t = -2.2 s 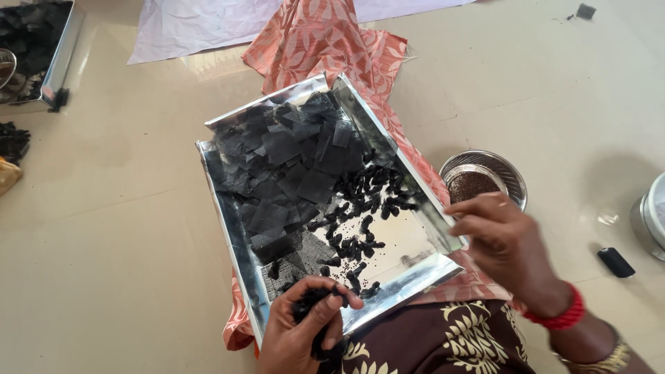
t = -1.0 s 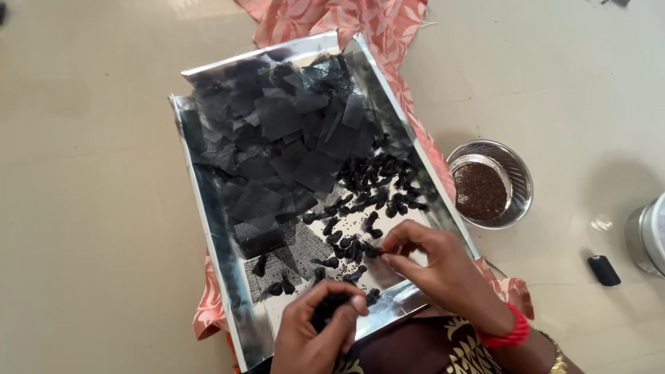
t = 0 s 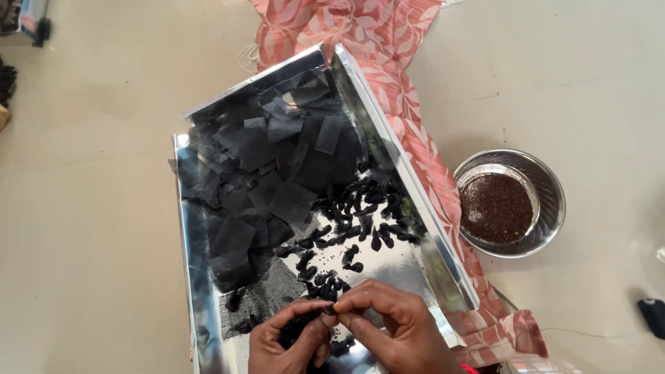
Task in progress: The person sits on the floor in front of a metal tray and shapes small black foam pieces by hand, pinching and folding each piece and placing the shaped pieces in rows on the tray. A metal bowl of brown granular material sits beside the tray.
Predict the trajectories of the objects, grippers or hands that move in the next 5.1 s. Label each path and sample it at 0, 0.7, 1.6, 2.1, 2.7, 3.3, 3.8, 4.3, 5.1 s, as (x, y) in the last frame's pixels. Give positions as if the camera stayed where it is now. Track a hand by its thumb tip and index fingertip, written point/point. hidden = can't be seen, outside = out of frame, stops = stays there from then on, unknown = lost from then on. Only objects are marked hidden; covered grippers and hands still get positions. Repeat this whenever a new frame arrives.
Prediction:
garland of black fabric buds: (298, 328) (297, 335) (283, 351) (286, 346) (277, 349) (273, 354) (277, 353) (283, 364) (279, 355)
small black fabric bud: (330, 310) (331, 322) (321, 333) (313, 329) (313, 339) (314, 340) hidden hidden hidden
left hand: (329, 317)/(330, 310) (325, 331)/(327, 317) (319, 343)/(322, 334) (317, 336)/(319, 329) (311, 357)/(307, 349) (304, 351)/(308, 339) (306, 350)/(310, 345) (306, 358)/(312, 353) (298, 339)/(317, 322)
right hand: (346, 322)/(338, 316) (345, 331)/(338, 323) (329, 346)/(327, 335) (334, 371)/(316, 343) (338, 353)/(328, 355) outside (356, 335)/(344, 343) (354, 319)/(337, 311) outside

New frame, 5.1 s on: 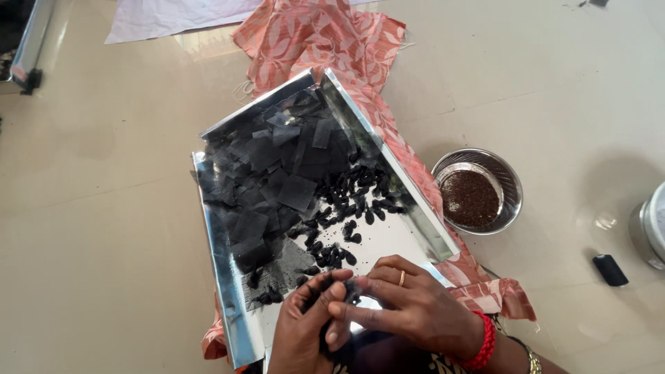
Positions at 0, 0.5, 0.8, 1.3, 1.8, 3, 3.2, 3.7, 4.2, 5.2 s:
garland of black fabric buds: (321, 302) (322, 311) (324, 303) (323, 301) (310, 307) (312, 304) (316, 299) (298, 325) outside (306, 300)
left hand: (337, 285)/(348, 276) (352, 297)/(356, 288) (335, 287)/(345, 279) (341, 290)/(348, 282) (330, 297)/(338, 289) (335, 293)/(340, 287) (327, 287)/(339, 278) (335, 325)/(326, 318) outside/(391, 371) (332, 286)/(336, 278)
right hand: (367, 315)/(332, 304) (362, 309)/(328, 292) (374, 305)/(344, 304) (375, 316)/(348, 313) (541, 245)/(527, 249) (361, 301)/(327, 271) (362, 321)/(328, 305) (494, 269)/(496, 268) (514, 269)/(478, 241) (344, 283)/(341, 278)

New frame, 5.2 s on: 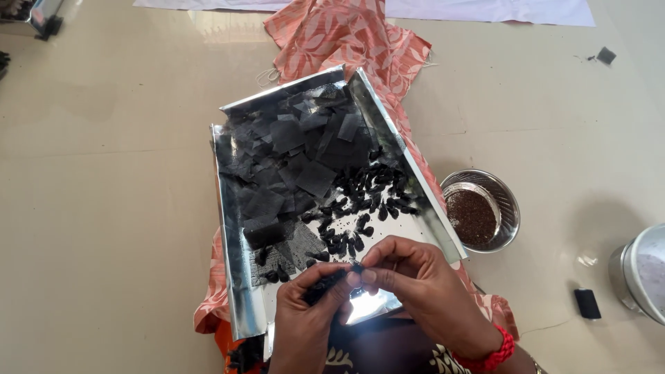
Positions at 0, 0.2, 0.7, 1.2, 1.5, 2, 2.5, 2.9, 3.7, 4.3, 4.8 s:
garland of black fabric buds: (324, 288) (319, 284) (311, 283) (324, 287) (325, 284) (317, 282) (332, 294) (328, 287) (303, 293) (321, 285) (324, 280)
left hand: (353, 277)/(356, 271) (346, 276)/(349, 267) (339, 283)/(333, 278) (349, 288)/(354, 284) (347, 285)/(347, 285) (342, 279)/(342, 276) (356, 291)/(360, 286) (349, 282)/(349, 277) (329, 291)/(334, 283) (349, 281)/(344, 275) (345, 273)/(348, 271)
right hand: (369, 274)/(365, 270) (371, 285)/(358, 263) (366, 285)/(357, 289) (370, 293)/(363, 290) (382, 262)/(376, 270) (394, 263)/(388, 278) (380, 280)/(364, 267) (405, 267)/(393, 265) (514, 265)/(498, 260) (402, 327)/(384, 324) (376, 302)/(355, 267)

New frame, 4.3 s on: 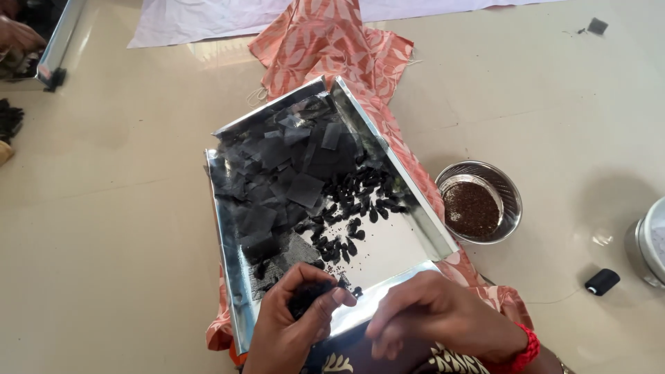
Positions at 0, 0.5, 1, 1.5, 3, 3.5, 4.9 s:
garland of black fabric buds: (310, 297) (313, 292) (290, 315) outside (311, 300) (307, 302) (321, 299)
left hand: (337, 291)/(332, 285) (332, 283)/(337, 280) (318, 309)/(320, 300) outside (335, 296)/(339, 292) (329, 299)/(330, 299) (329, 288)/(342, 277)
right hand: (389, 333)/(371, 331) (362, 310)/(334, 278) (445, 275)/(442, 262) (365, 303)/(350, 286) (362, 303)/(356, 315) (373, 279)/(369, 296) (358, 313)/(331, 292)

